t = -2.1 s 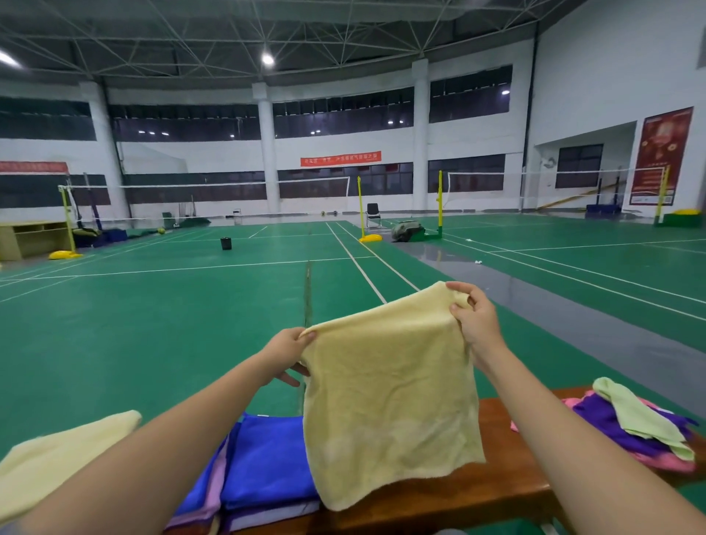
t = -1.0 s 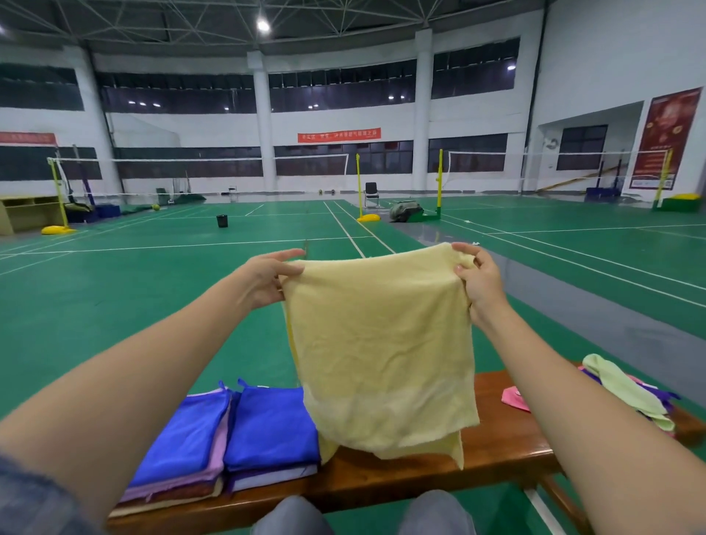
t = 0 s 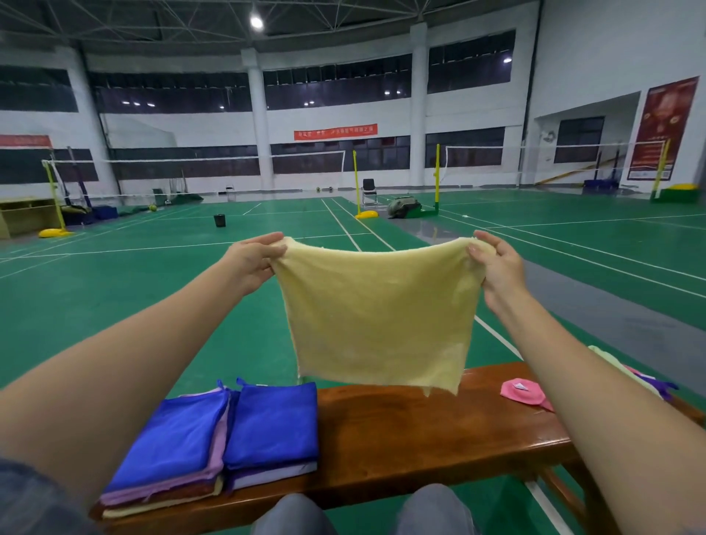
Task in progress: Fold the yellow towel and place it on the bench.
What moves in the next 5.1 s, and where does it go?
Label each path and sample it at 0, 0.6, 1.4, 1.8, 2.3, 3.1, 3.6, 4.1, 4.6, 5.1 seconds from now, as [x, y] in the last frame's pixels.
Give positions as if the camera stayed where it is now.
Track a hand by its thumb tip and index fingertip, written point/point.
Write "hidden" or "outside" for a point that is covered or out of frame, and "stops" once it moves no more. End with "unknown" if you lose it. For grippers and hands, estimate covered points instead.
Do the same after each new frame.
yellow towel: [381, 314] [370, 322] [365, 344] [368, 348] [373, 353] [394, 275] [400, 396] [396, 427] [399, 418] [398, 416]
left hand: [287, 252]/[286, 236] [283, 258]/[285, 233] [280, 256]/[278, 242] [281, 256]/[277, 246] [289, 260]/[283, 259] [313, 224]/[311, 226] [312, 369]/[310, 372] [315, 402]/[314, 408] [324, 369]/[321, 372] [335, 363]/[331, 368]
right hand: [468, 247]/[473, 236] [465, 265]/[462, 248] [466, 269]/[466, 255] [475, 272]/[473, 255] [486, 268]/[483, 273] [490, 223]/[489, 225] [501, 374]/[496, 373] [502, 420]/[498, 421] [490, 388]/[488, 391] [478, 380]/[479, 383]

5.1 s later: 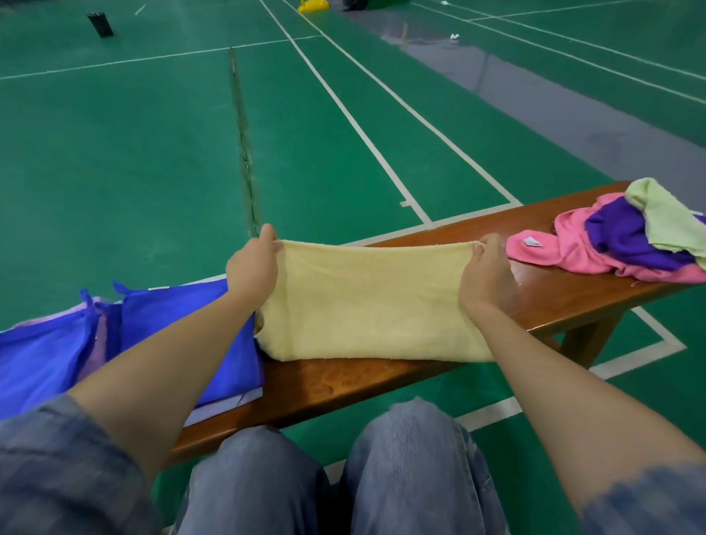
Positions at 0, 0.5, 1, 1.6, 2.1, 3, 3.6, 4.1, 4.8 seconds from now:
yellow towel: [370, 302] [374, 306] [377, 300] [381, 298] [381, 300] [329, 307] [329, 305] [330, 306] [341, 306]
left hand: [270, 239]/[265, 246] [285, 245]/[275, 242] [349, 332]/[335, 288] [362, 333]/[342, 293] [362, 332]/[341, 292] [272, 321]/[263, 287] [293, 307]/[296, 287] [310, 313]/[303, 282] [311, 309]/[298, 285]
right hand: [484, 244]/[483, 247] [460, 252]/[472, 247] [418, 301]/[424, 272] [432, 298]/[461, 268] [462, 299]/[457, 280] [332, 281]/[319, 246] [336, 309]/[329, 298] [345, 325]/[348, 300] [353, 322]/[356, 295]

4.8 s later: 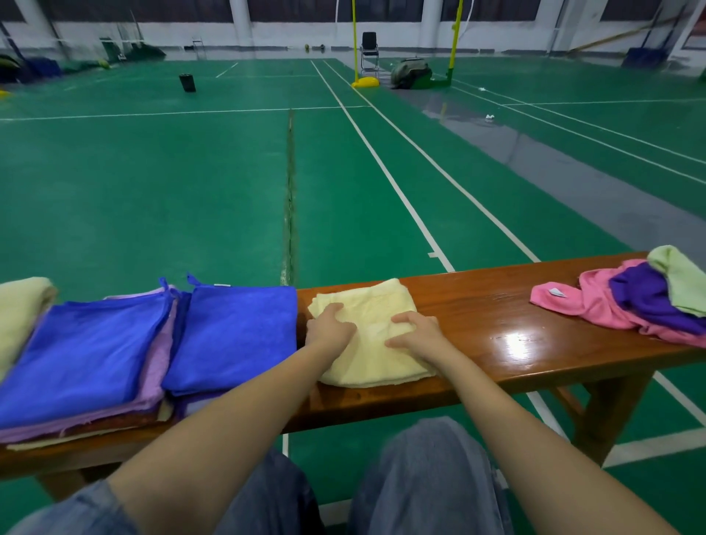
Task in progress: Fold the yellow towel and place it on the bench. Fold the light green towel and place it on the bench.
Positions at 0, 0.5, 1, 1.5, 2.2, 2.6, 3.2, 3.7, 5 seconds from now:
yellow towel: [368, 334] [351, 301] [245, 325] [247, 332] [232, 334] stops
light green towel: [682, 278] [682, 278] [682, 278] [682, 278] [682, 278] [682, 278] [682, 278] [662, 281] [494, 287]
purple towel: [645, 293] [645, 293] [645, 293] [645, 293] [645, 293] [645, 293] [645, 293] [606, 290] [469, 319]
pink towel: [600, 300] [600, 300] [600, 300] [600, 300] [600, 300] [600, 300] [600, 300] [572, 301] [464, 348]
left hand: [348, 323]/[339, 302] [331, 293]/[315, 256] [213, 318]/[191, 278] [237, 335]/[234, 306] [433, 296]/[423, 264] [547, 314]/[534, 284] [608, 317]/[600, 293] [572, 324]/[562, 297] [451, 357]/[451, 319]
right hand: [386, 338]/[390, 317] [377, 295]/[382, 266] [260, 320]/[275, 288] [239, 340]/[255, 306] [438, 306]/[452, 276] [554, 307]/[572, 287] [636, 303]/[663, 290] [621, 309]/[631, 299] [489, 308]/[510, 282]

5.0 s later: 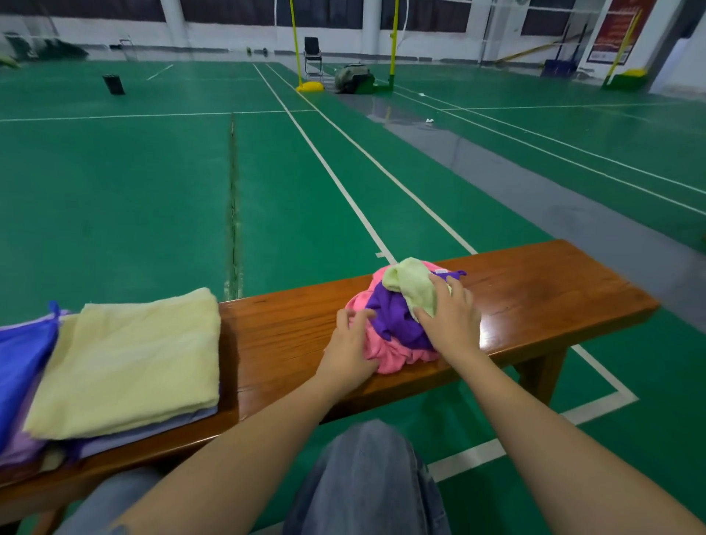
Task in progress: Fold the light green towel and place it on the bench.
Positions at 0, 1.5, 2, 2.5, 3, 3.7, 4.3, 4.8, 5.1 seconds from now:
light green towel: [414, 283] [300, 360] [302, 359] [304, 354] [300, 353] [276, 339] [276, 356] [279, 350] [300, 331]
pink towel: [386, 347] [342, 379] stops
left hand: [380, 356]/[379, 318] [285, 341]/[286, 317] [284, 319]/[285, 323] [336, 381]/[318, 356] [301, 315]/[299, 320] [271, 280]/[271, 285] [277, 303]/[281, 312] [283, 299]/[276, 303] [307, 349]/[279, 320]
right hand: [415, 304]/[433, 277] [330, 332]/[328, 313] [334, 315]/[332, 313] [352, 342]/[336, 342] [338, 334]/[330, 331] [287, 284]/[296, 290] [280, 313]/[284, 303] [292, 293]/[290, 287] [307, 271]/[311, 269]

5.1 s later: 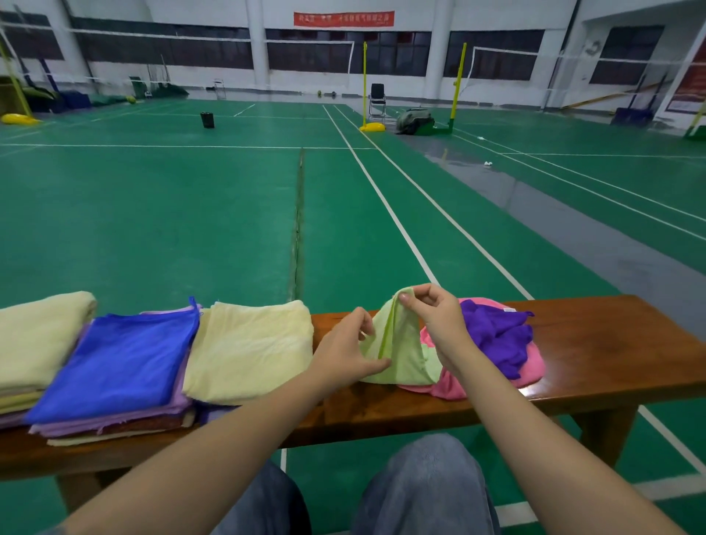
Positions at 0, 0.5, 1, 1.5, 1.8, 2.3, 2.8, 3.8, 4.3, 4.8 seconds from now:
light green towel: [397, 344] [398, 338] [384, 273] [374, 302] [384, 364] [376, 372] [371, 372] [289, 325] [261, 345] [250, 342]
left hand: [393, 362]/[371, 334] [366, 322]/[362, 307] [350, 220]/[353, 220] [341, 273]/[341, 279] [348, 325]/[349, 335] [335, 336]/[330, 339] [346, 355]/[324, 339] [248, 329]/[258, 295] [265, 346]/[260, 320] [294, 335]/[289, 309]
right hand: [399, 296]/[401, 295] [414, 285]/[419, 285] [420, 226]/[420, 224] [412, 279]/[414, 281] [416, 332]/[417, 331] [399, 341]/[399, 337] [381, 360]/[390, 336] [308, 326]/[309, 294] [265, 357]/[275, 327] [316, 339]/[325, 313]

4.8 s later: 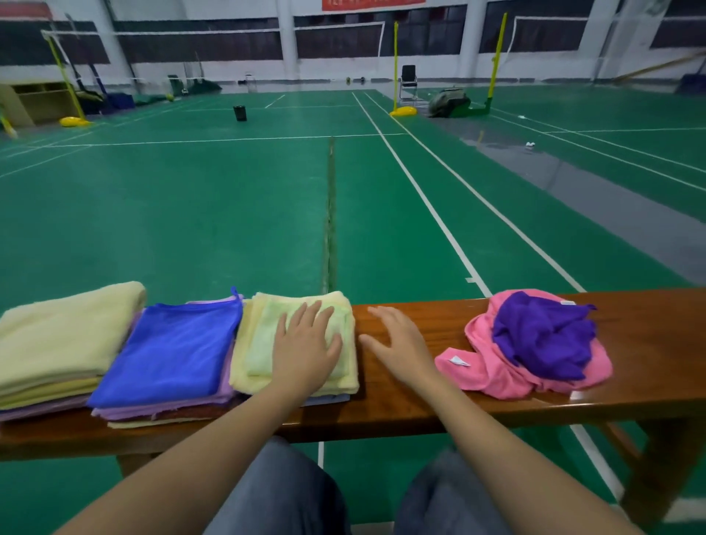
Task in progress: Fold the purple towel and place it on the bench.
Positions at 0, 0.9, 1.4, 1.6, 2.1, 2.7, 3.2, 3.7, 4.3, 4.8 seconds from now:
purple towel: [545, 334] [563, 323] [575, 323] [562, 323] [448, 345] [452, 363] [449, 364] [447, 347] [455, 351] [468, 346]
left hand: [337, 327]/[330, 300] [531, 348]/[521, 328] [526, 325]/[519, 327] [493, 301]/[492, 308] [379, 316]/[380, 315] [457, 344]/[445, 326] [419, 344]/[413, 342] [384, 341]/[368, 296] [429, 354]/[423, 338] [451, 314]/[461, 304]
right hand: [359, 333]/[367, 305] [528, 355]/[542, 331] [542, 338]/[535, 325] [514, 326]/[518, 314] [436, 353]/[442, 367] [481, 351]/[481, 326] [493, 334]/[495, 328] [530, 351]/[533, 342] [472, 337]/[475, 307] [491, 361]/[506, 366]

